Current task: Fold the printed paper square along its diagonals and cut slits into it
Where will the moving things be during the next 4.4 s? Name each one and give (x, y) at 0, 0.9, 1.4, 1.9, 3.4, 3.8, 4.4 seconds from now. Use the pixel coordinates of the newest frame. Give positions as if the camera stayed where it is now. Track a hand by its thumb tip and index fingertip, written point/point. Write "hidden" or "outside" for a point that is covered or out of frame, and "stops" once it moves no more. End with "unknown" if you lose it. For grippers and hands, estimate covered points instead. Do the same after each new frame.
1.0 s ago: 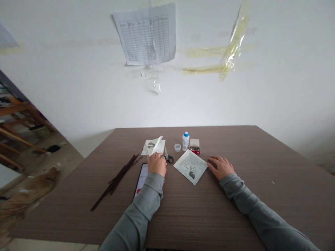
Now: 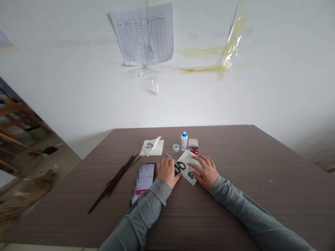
black-handled scissors: (175, 164) (182, 164) (186, 163) (192, 161) (203, 158) (203, 161) (205, 159)
creased printed paper square: (189, 167) (190, 170) (191, 172) (191, 174) (188, 169) (186, 165) (188, 165)
left hand: (177, 174)/(176, 165) (177, 174)/(176, 165) (178, 174)/(182, 170) (181, 177)/(183, 169) (173, 163)/(176, 164) (171, 161)/(175, 163) (173, 160)/(175, 162)
right hand: (195, 170)/(186, 164) (195, 167)/(189, 166) (196, 168)/(191, 165) (199, 164)/(195, 163) (202, 162)/(201, 161) (197, 165)/(199, 164) (201, 163)/(205, 161)

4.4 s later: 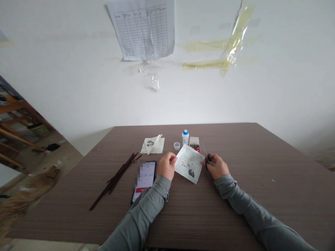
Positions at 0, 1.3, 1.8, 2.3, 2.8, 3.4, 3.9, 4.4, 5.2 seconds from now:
black-handled scissors: (206, 158) (215, 153) (210, 160) (206, 168) (198, 176) (194, 178) stops
creased printed paper square: (188, 164) (193, 153) (184, 149) (179, 146) (175, 144) stops
left hand: (173, 159)/(176, 161) (194, 166)/(187, 167) (187, 162)/(179, 163) (183, 161)/(176, 160) (182, 157)/(174, 158) stops
right hand: (202, 161)/(207, 159) (204, 156)/(212, 155) (205, 162)/(206, 162) (201, 170)/(204, 164) (191, 177)/(192, 175) (187, 182)/(188, 180) stops

